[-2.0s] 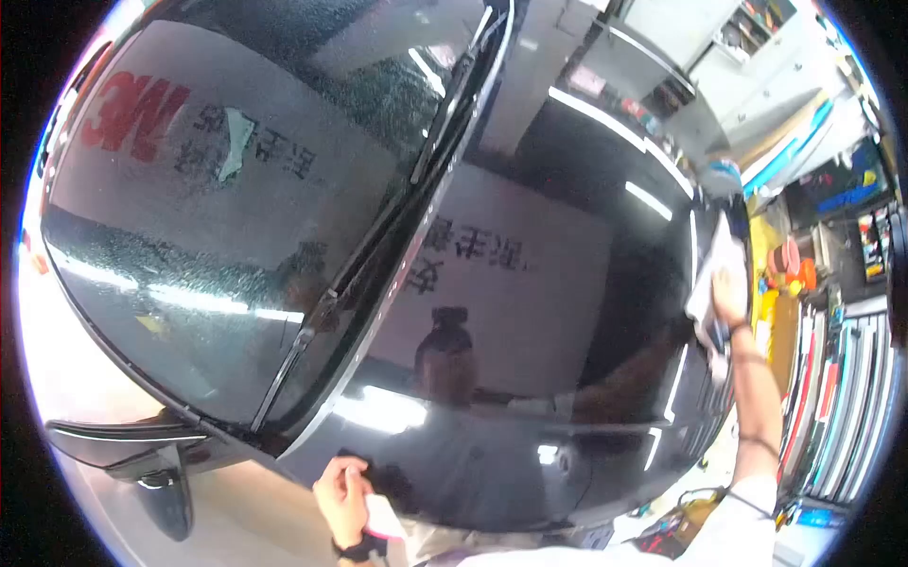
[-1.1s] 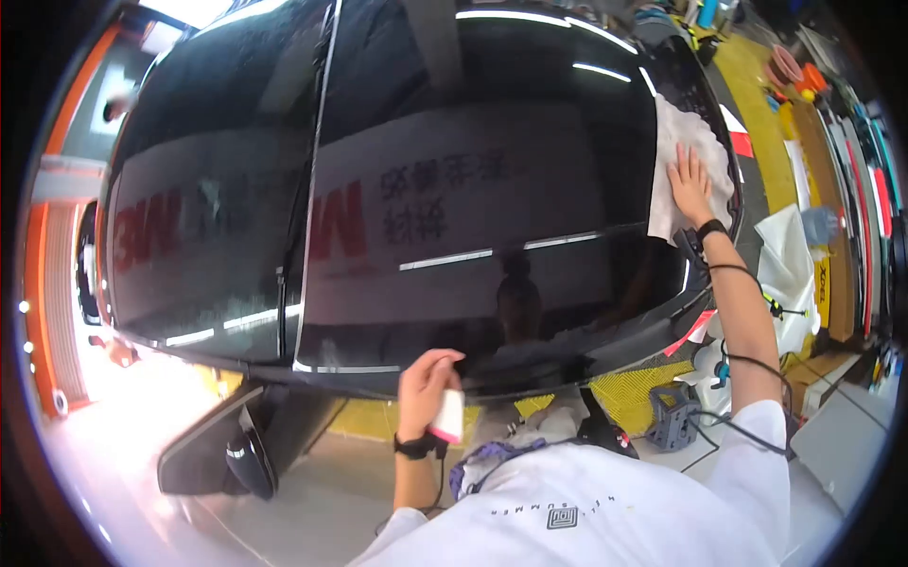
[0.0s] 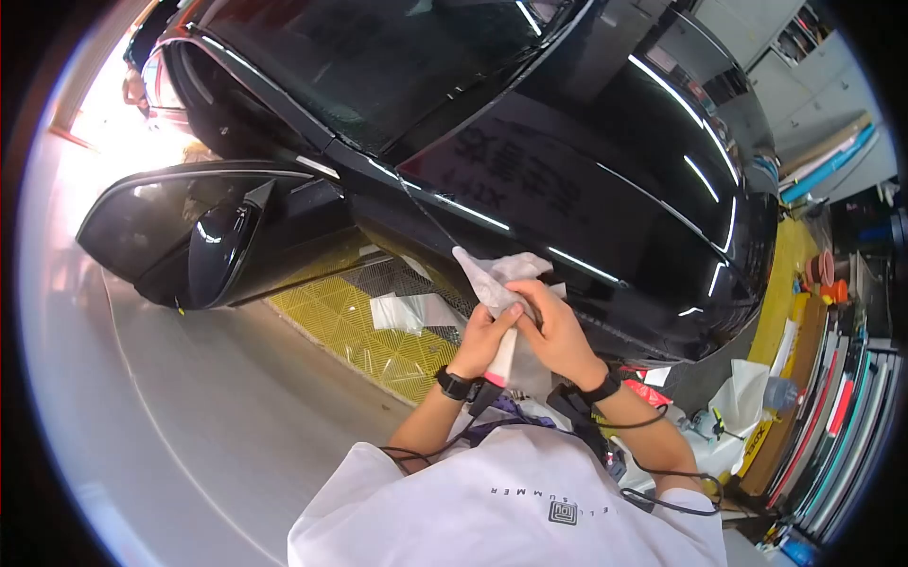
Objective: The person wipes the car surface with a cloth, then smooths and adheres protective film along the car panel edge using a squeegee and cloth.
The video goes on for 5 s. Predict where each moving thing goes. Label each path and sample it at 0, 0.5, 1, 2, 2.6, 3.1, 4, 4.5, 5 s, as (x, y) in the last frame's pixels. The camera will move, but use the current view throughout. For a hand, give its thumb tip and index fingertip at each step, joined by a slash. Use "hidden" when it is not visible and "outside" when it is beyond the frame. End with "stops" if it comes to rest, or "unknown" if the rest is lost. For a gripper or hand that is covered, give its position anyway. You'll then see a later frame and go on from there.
light grey cloth: (502, 281) (422, 269) (302, 213) (342, 147) hidden hidden hidden hidden hidden
white squeegee with pink edge: (501, 359) (489, 318) (578, 87) outside (616, 19) (620, 22) (617, 24) (598, 44) (613, 31)
left hand: (512, 306)/(519, 296) (435, 284)/(437, 274) (315, 227)/(314, 222) (405, 123)/(398, 122) (571, 46)/(571, 44) (573, 39)/(572, 36) (568, 39)/(571, 38) (561, 79)/(562, 73) (565, 57)/(565, 52)
right hand: (517, 322)/(509, 291) (490, 339)/(486, 320) (590, 64)/(569, 68) outside (614, 16)/(620, 14) (617, 18)/(624, 17) (614, 19)/(619, 19) (600, 43)/(603, 33) (610, 29)/(617, 26)

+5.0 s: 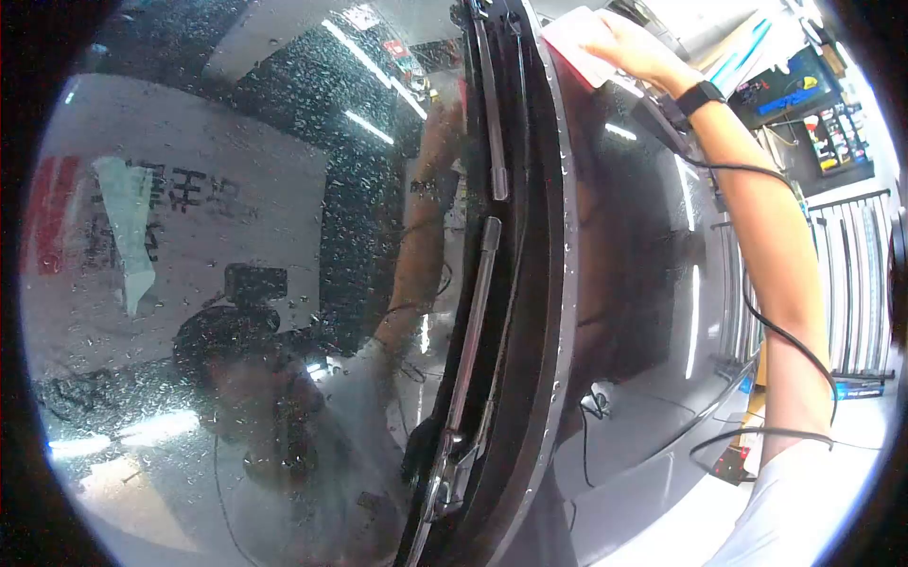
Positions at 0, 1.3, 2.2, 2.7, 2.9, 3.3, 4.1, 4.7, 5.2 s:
white squeegee with pink edge: (580, 45) (608, 125) (602, 384) (592, 453) (631, 357) (585, 465) (570, 472) (553, 492) (556, 499)
left hand: (466, 116)/(459, 100) (338, 540)/(306, 522) outside outside outside outside outside outside outside
right hand: (582, 44)/(582, 29) (609, 127)/(610, 98) (611, 394)/(614, 360) (598, 461)/(615, 435) (633, 364)/(657, 334) (588, 470)/(613, 444) (572, 479)/(592, 452) (556, 500)/(574, 476) (558, 504)/(577, 480)

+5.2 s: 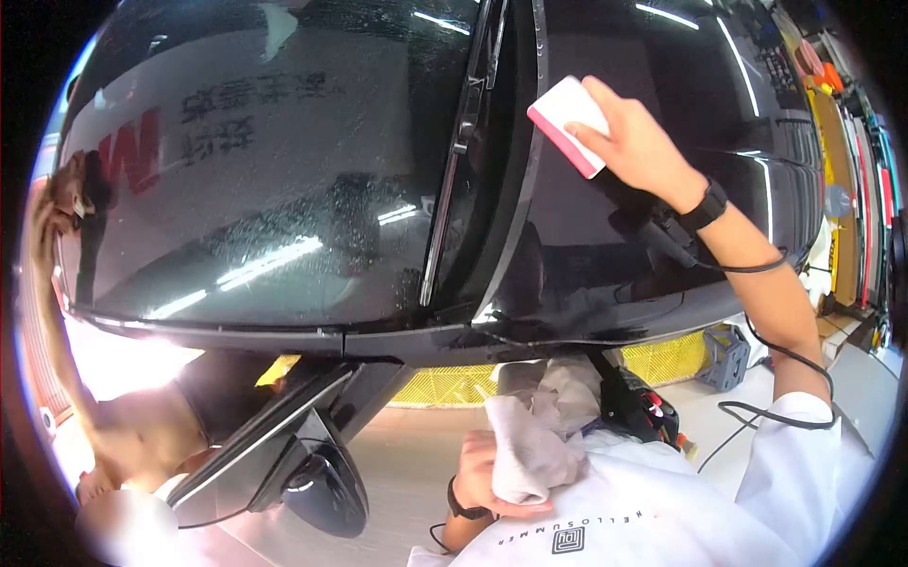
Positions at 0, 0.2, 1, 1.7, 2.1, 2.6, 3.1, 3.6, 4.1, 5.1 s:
light grey cloth: (531, 447) (543, 457) (583, 417) (561, 389) (563, 392) (555, 387) (535, 390) (533, 396) (529, 399) (562, 413)
white squeegee with pink edge: (570, 125) (559, 139) (553, 147) (503, 233) (508, 233) (535, 221) (487, 254) (474, 254) (464, 255) (495, 323)
left hand: (555, 497)/(546, 461) (558, 499)/(551, 466) (601, 451)/(583, 427) (569, 412)/(552, 411) (564, 415)/(539, 420) (555, 413)/(539, 411) (538, 412)/(521, 415) (536, 420)/(520, 417) (534, 424)/(517, 423) (570, 434)/(557, 435)
right hand: (572, 126)/(582, 102) (561, 132)/(578, 114) (549, 145)/(563, 126) (499, 233)/(517, 212) (508, 233)/(517, 210) (522, 227)/(544, 183) (476, 263)/(490, 223) (460, 265)/(471, 218) (461, 266)/(446, 225) (494, 327)/(492, 312)

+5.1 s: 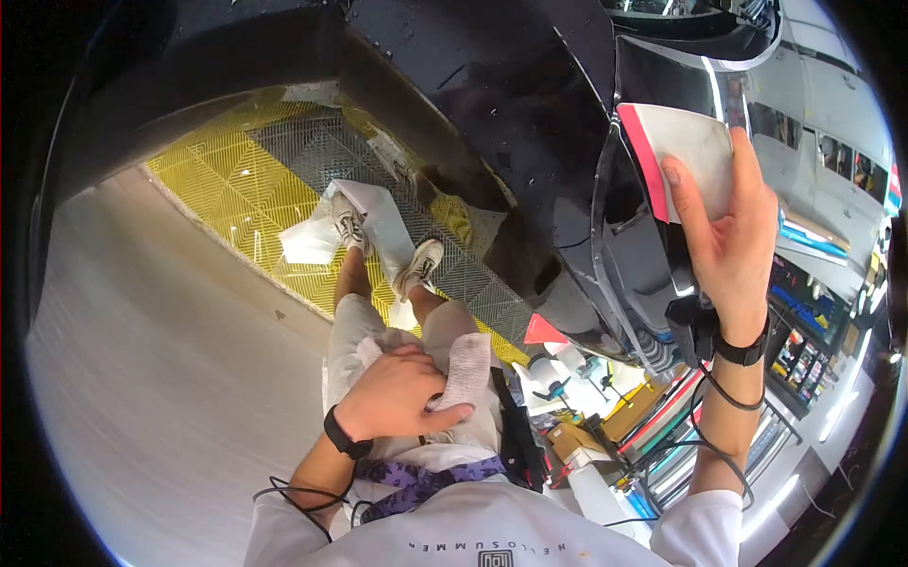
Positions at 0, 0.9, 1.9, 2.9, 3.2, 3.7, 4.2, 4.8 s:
light grey cloth: (463, 373) (420, 389) (378, 307) (367, 333) (374, 337) (405, 350) (420, 362) (434, 372)
white squeegee with pink edge: (678, 160) (661, 176) (654, 151) (651, 239) (604, 242) (601, 262) (624, 303) (614, 290)
left hand: (465, 416)/(430, 401) (423, 425)/(390, 417) (390, 342)/(364, 321) (378, 365)/(358, 329) (383, 367)/(365, 337) (413, 381)/(398, 354) (427, 391)/(413, 365) (440, 400)/(427, 375)
right hand: (670, 162)/(700, 145) (643, 170)/(693, 164) (645, 150)/(699, 141) (640, 240)/(654, 224) (606, 246)/(610, 231) (603, 266)/(599, 256) (625, 306)/(627, 297) (622, 296)/(623, 287)

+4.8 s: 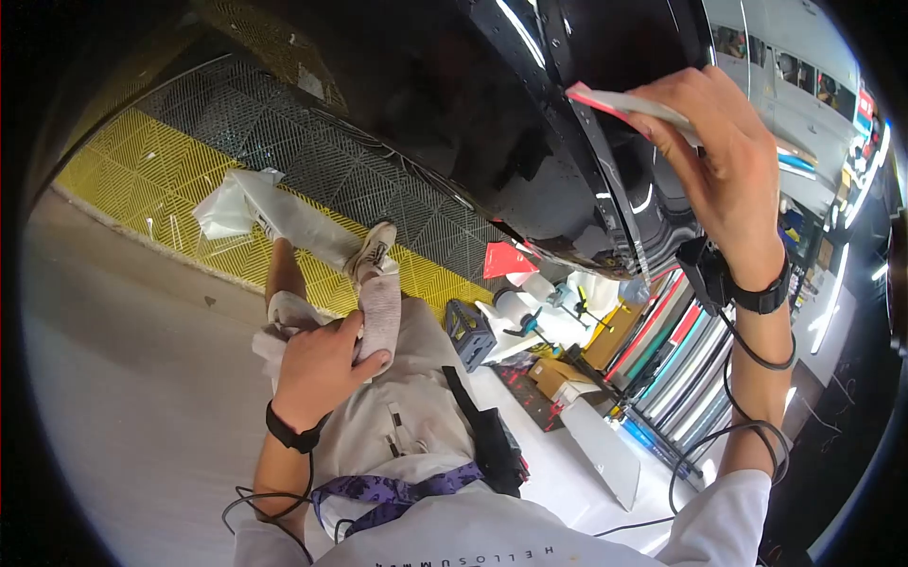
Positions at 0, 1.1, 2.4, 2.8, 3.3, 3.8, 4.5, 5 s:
light grey cloth: (369, 318) (473, 344) (558, 351) (554, 353) (598, 334) (694, 239) (662, 245) (653, 271)
white squeegee with pink edge: (629, 109) (667, 247) (678, 277) (676, 273) (654, 304) (604, 367) (593, 364) (591, 368)
left hand: (384, 357)/(360, 324) (484, 372)/(462, 347) (566, 374)/(549, 357) (561, 377)/(546, 358) (598, 342)/(595, 333) (676, 252)/(734, 233) (634, 269)/(678, 238) (635, 291)/(665, 265)
right hand: (642, 119)/(644, 99) (673, 253)/(680, 248) (682, 283)/(686, 274) (680, 277)/(686, 277) (655, 309)/(656, 301) (604, 370)/(609, 366) (593, 366)/(597, 362) (592, 370)/(593, 366)

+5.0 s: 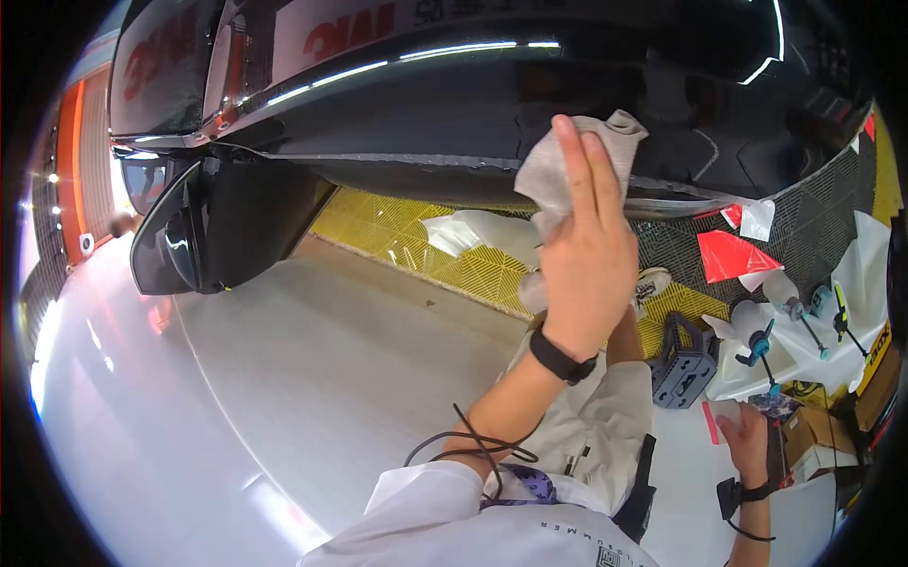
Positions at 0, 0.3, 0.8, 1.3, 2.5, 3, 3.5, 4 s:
light grey cloth: (579, 167) (697, 288) (640, 320) (613, 342) (665, 360) (667, 379) (674, 380) (654, 399)
white squeegee with pink edge: (724, 421) (737, 413) (805, 313) (798, 297) (874, 160) hidden (854, 207) (842, 198)
left hand: (596, 225)/(584, 139) (729, 327)/(755, 267) (619, 339)/(632, 309) (573, 291)/(610, 312) (660, 334)/(666, 336) (666, 355)/(674, 353) (671, 364)/(678, 360) (664, 374)/(662, 382)
right hand: (723, 425)/(732, 417) (734, 415)/(746, 398) (792, 324)/(809, 301) (793, 303)/(802, 285) unknown

